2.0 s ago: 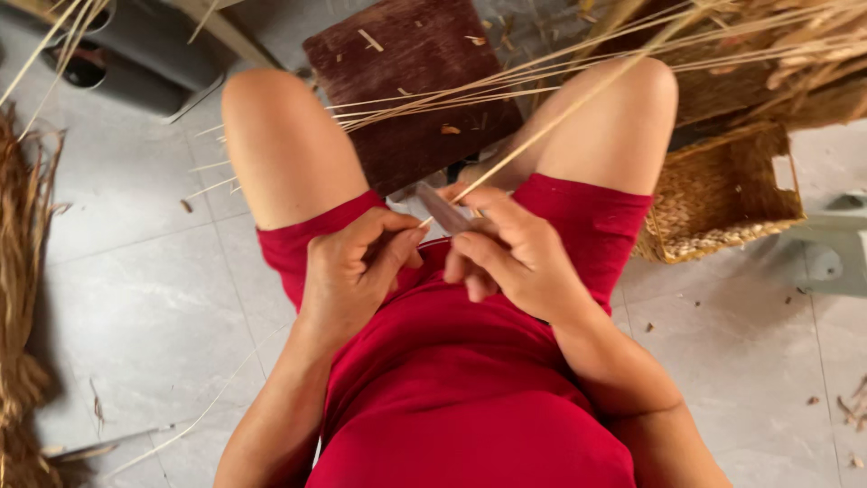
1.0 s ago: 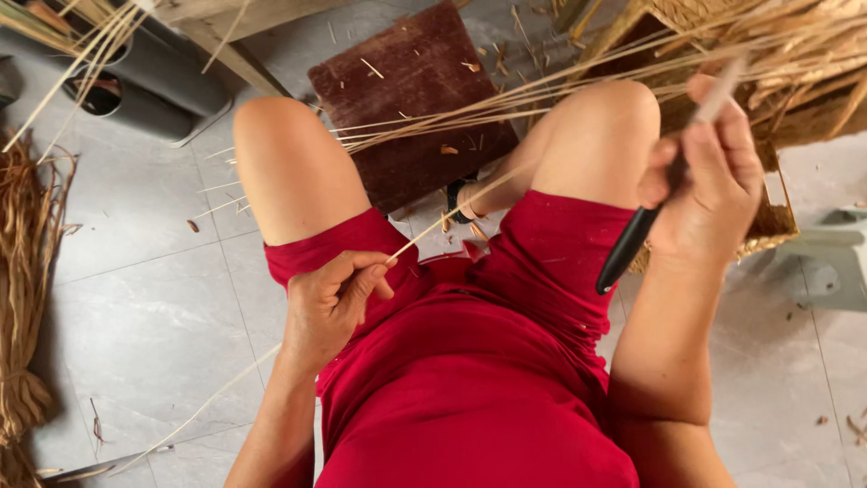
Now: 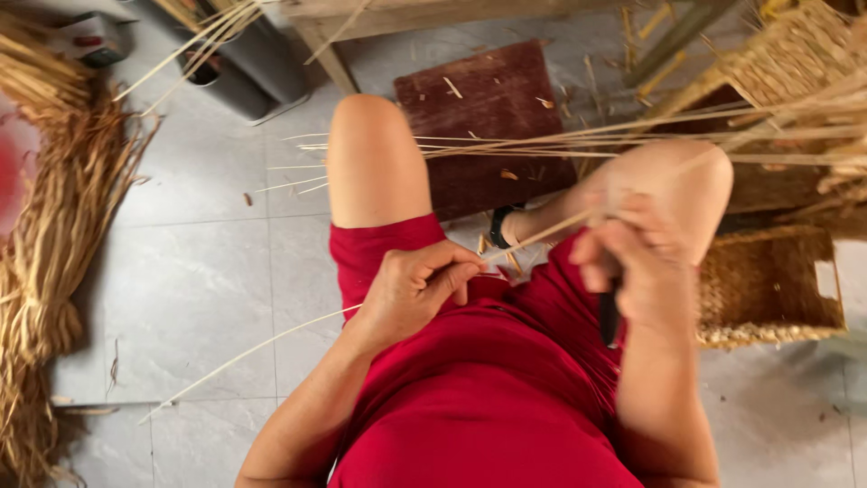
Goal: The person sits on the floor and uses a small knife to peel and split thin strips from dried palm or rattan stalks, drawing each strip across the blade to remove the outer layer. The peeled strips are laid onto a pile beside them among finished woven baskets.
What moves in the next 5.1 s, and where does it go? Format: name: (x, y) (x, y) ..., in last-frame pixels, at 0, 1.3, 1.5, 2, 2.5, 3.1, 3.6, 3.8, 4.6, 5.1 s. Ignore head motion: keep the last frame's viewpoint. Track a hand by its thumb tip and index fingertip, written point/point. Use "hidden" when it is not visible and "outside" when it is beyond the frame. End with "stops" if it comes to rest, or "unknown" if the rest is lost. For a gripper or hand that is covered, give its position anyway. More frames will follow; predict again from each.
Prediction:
small black-handled knife: (610, 258) (658, 244) (641, 265) (539, 275) (666, 238) (530, 282) (645, 251) (557, 272) (682, 238) (547, 272)
long thin pale rattan strip: (528, 243) (520, 243) (522, 224) (532, 228) (528, 232) (538, 227) (532, 228) (552, 219) (542, 216) (562, 217)
left hand: (471, 267)/(476, 265) (454, 265)/(460, 267) (462, 257)/(469, 258) (473, 255)/(481, 251) (461, 259)/(470, 256) (479, 255)/(487, 251) (465, 256)/(473, 255) (479, 254)/(488, 249) (467, 245)/(474, 245) (480, 247)/(487, 245)
right hand: (614, 223)/(603, 215) (671, 206)/(660, 183) (636, 227)/(638, 195) (533, 257)/(524, 222) (662, 209)/(660, 171) (522, 263)/(514, 229) (637, 223)/(639, 177) (560, 249)/(551, 213) (681, 203)/(678, 169) (544, 247)/(531, 221)

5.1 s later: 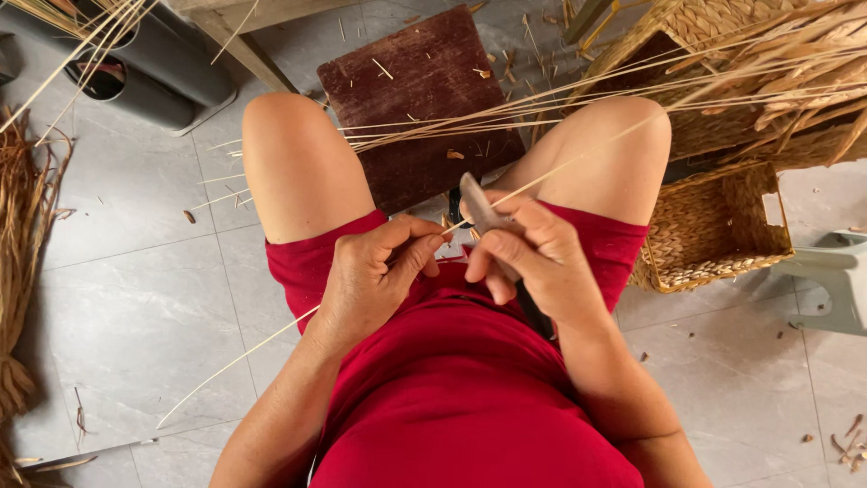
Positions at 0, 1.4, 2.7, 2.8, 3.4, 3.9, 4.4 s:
small black-handled knife: (505, 253) (588, 231) (550, 223) (520, 238) (581, 234) (500, 249) (595, 224)
left hand: (434, 239)/(441, 235) (430, 237)/(436, 235) (421, 241)/(430, 238) (425, 240)/(433, 238) (413, 246)/(422, 247) (415, 244)/(422, 244) (404, 243)/(413, 244)
right hand: (499, 229)/(482, 203) (584, 190)/(571, 181) (530, 199)/(512, 178) (509, 213)/(495, 195) (581, 188)/(564, 165) (496, 220)/(480, 204) (589, 184)/(577, 159)

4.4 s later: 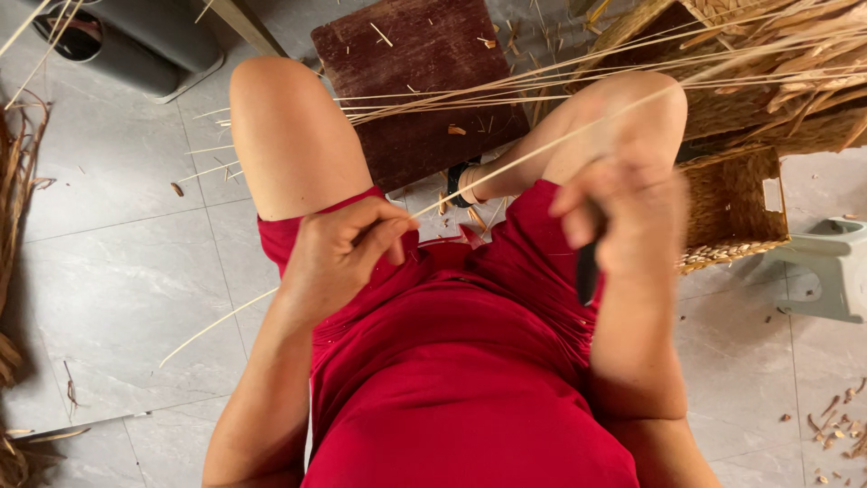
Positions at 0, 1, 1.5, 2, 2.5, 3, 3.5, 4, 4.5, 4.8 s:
small black-handled knife: (600, 206) (611, 186) (518, 218) (571, 207) (500, 228) (566, 212) (489, 233) (541, 215) (486, 237) (590, 183)
long thin pale rattan strip: (504, 168) (495, 167) (512, 162) (506, 165) (510, 163) (507, 160) (523, 147) (522, 155) (530, 142) (526, 160)
right hand: (597, 164)/(585, 138) (614, 145)/(607, 138) (510, 187)/(492, 170) (563, 166)/(546, 141) (494, 198)/(479, 179) (556, 169)/(543, 133) (480, 202)/(464, 190) (535, 180)/(519, 146) (482, 206)/(467, 190) (588, 141)/(575, 117)

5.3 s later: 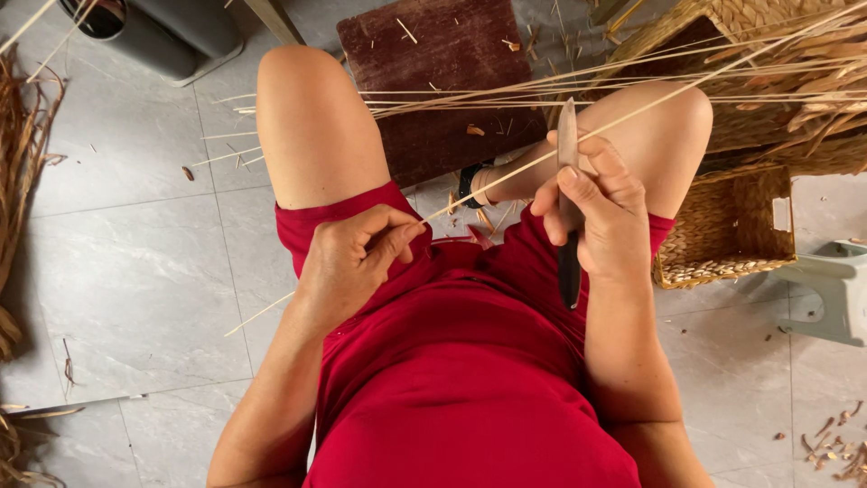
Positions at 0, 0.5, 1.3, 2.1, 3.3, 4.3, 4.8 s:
small black-handled knife: (569, 203) (600, 189) (528, 220) (484, 247) (699, 180) (667, 85) (599, 48)
long thin pale rattan strip: (555, 152) (570, 149) (599, 121) (618, 118) (706, 112) hidden hidden
left hand: (418, 224)/(422, 224) (418, 226)/(422, 231) (425, 226)/(429, 228) (418, 227)/(422, 229) (70, 213)/(90, 214) (208, 99)/(214, 103) outside
right hand: (553, 170)/(540, 143) (604, 149)/(591, 125) (519, 195)/(506, 179) (479, 220)/(465, 199) (744, 126)/(750, 107) (688, 21)/(671, 10) (593, 7)/outside

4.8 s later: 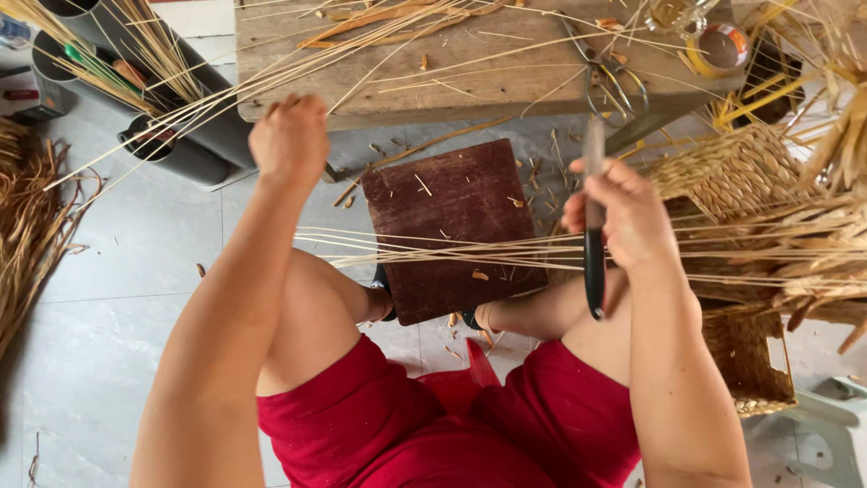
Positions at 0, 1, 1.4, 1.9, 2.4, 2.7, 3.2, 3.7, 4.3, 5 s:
small black-handled knife: (595, 214) (529, 246) (523, 237) (526, 237) (526, 274) (486, 364) (697, 374) outside (554, 368) outside
long thin pale rattan strip: hidden hidden (164, 63) (121, 79) (56, 104) (538, 147) (689, 376) (644, 276) (612, 314) outside
left hand: (318, 110)/(319, 112) outside/(338, 5) outside outside (132, 320)/(140, 317) (323, 370)/(328, 353) (366, 399)/(378, 380) (414, 401)/(421, 387) (399, 399)/(411, 385) (383, 428)/(392, 419)
right hand: (589, 182)/(574, 168) (512, 217)/(495, 207) (505, 205)/(490, 192) (511, 202)/(495, 186) (517, 246)/(498, 215) (476, 351)/(450, 276) unknown

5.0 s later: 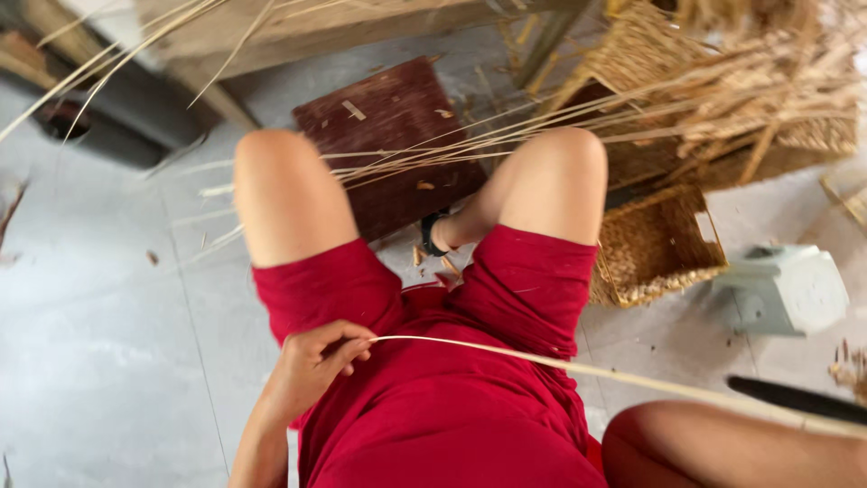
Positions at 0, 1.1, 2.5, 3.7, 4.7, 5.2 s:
small black-handled knife: (840, 408) hidden (481, 267) (443, 298) (530, 226) (449, 287)
long thin pale rattan strip: (704, 396) (592, 137) (548, 135) (561, 135) (555, 143) (589, 129)
left hand: (361, 343)/(369, 335) (379, 299)/(381, 300) (390, 281)/(397, 284) (376, 288)/(388, 296) (357, 287)/(370, 295) (380, 282)/(392, 286)
right hand: outside (620, 90)/(607, 86) (462, 247)/(446, 220) (426, 286)/(412, 269) (521, 192)/(511, 162) (430, 273)/(412, 241)

